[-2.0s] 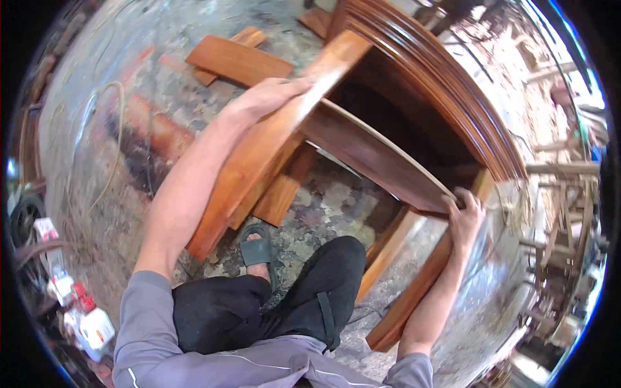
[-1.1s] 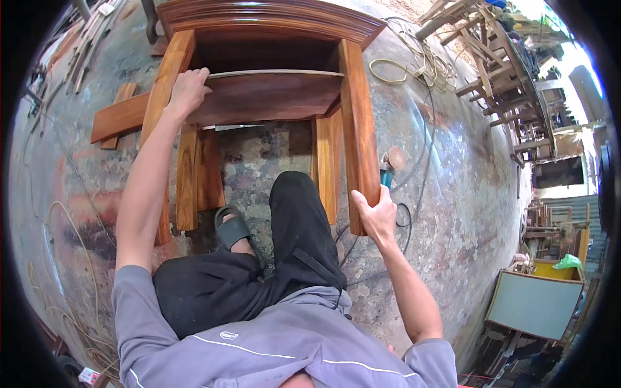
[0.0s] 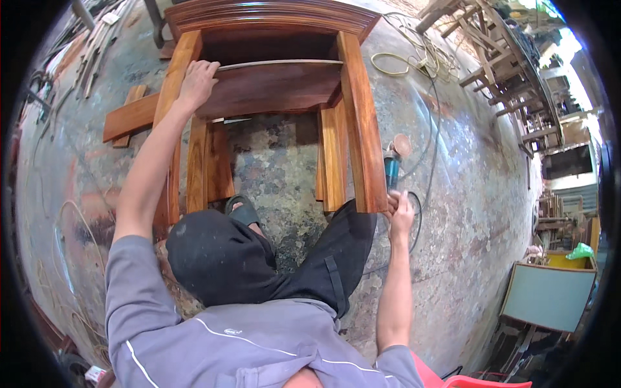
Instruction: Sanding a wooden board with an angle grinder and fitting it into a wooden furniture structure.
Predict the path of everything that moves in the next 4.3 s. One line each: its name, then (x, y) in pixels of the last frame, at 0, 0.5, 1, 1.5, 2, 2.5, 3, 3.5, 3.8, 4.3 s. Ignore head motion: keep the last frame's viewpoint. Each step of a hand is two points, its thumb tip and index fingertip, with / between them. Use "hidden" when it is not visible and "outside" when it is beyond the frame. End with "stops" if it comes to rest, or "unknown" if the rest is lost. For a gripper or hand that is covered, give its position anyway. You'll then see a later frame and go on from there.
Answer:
notched wooden board: (272, 87) (274, 89) (272, 87) (272, 88) (272, 88) (272, 88) (274, 89) (269, 129) (247, 183) (150, 233)
black power cord: (417, 218) (417, 218) (424, 225) (424, 231) (424, 225) stops
left hand: (214, 79)/(215, 64) (217, 78)/(218, 69) (213, 76)/(215, 67) (213, 87)/(217, 58) (143, 166)/(141, 158) (203, 202)/(188, 194) (265, 87)/(257, 61) (254, 135)/(247, 133) (228, 196)/(220, 193) (123, 295)/(124, 291)
right hand: (398, 193)/(385, 195) (363, 264)/(361, 264) (347, 280)/(349, 273) (387, 295)/(394, 288) (395, 202)/(377, 196) (402, 197)/(379, 189) (380, 211)/(362, 203) (355, 219)/(343, 221) (329, 218)/(324, 219) (334, 203)/(330, 208)

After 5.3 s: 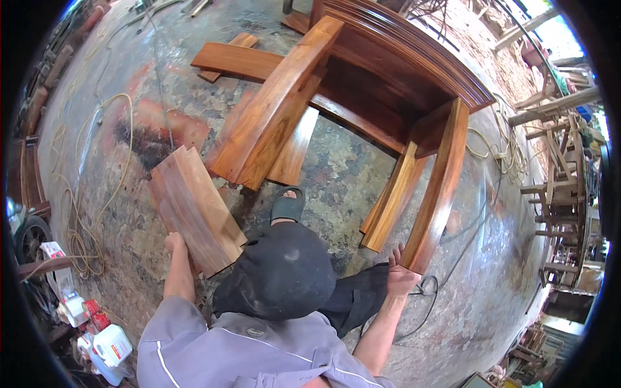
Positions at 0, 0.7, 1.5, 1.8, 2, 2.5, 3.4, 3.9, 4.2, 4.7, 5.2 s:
varnished wooden table frame: (374, 97) (390, 106) (422, 160) (419, 144) (427, 146) (433, 158) (375, 155) (354, 166) stops
notched wooden board: (197, 211) (276, 284) (276, 284) (276, 284) (276, 284) (276, 284) (276, 284) (276, 284) (143, 242) (146, 265) (130, 319)
left hand: (168, 229)/(168, 239) (214, 123)/(229, 117) (110, 60)/(189, 25) outside unknown
right hand: (427, 260)/(413, 243) (409, 261)/(414, 241) (541, 297)/(526, 269) (470, 299)/(478, 271) (500, 325)/(486, 286) (517, 310)/(509, 275) (557, 210)/(555, 199) (552, 206)/(567, 203) (554, 198)/(562, 192) (544, 186)/(558, 182) (553, 178)/(549, 168)

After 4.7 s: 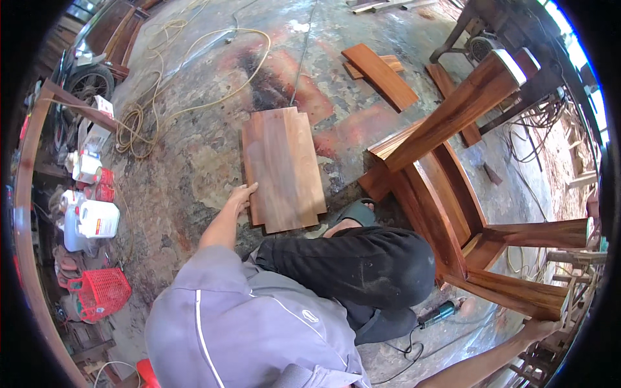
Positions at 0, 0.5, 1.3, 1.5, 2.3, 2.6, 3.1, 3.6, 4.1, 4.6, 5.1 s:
notched wooden board: (283, 170) (289, 193) (549, 160) (575, 224) (499, 210) (484, 212) (477, 210) (475, 202) (480, 203) (469, 201) (460, 204)
left hand: (256, 185)/(249, 186) (270, 157)/(270, 154) (526, 72)/(535, 42) unknown
right hand: (551, 308)/(562, 310) (561, 304)/(561, 297) (575, 314)/(582, 265) unknown

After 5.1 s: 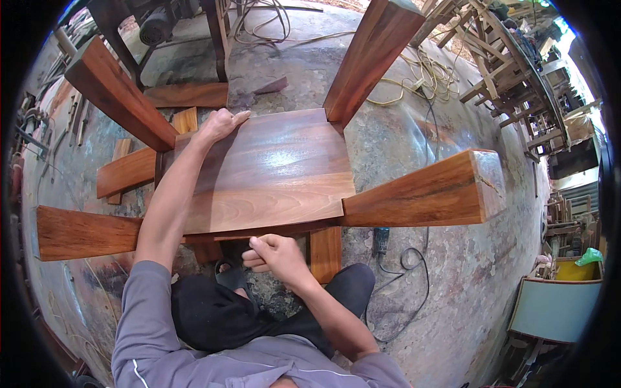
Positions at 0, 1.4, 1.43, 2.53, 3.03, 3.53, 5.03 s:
notched wooden board: (262, 172) (246, 176) (247, 178) (257, 179) (258, 181) (251, 176) (266, 170)
left hand: (249, 113)/(231, 124) (271, 184)/(264, 161) (272, 188)/(265, 164) (245, 195)/(244, 186) (241, 193)/(240, 186) (223, 194)/(228, 189) (242, 153)/(238, 132)
right hand: (259, 231)/(256, 232) (333, 150)/(360, 142) (334, 150)/(361, 143) (362, 148)/(373, 164) (360, 148)/(375, 165) (321, 165)/(350, 155) (298, 210)/(283, 227)

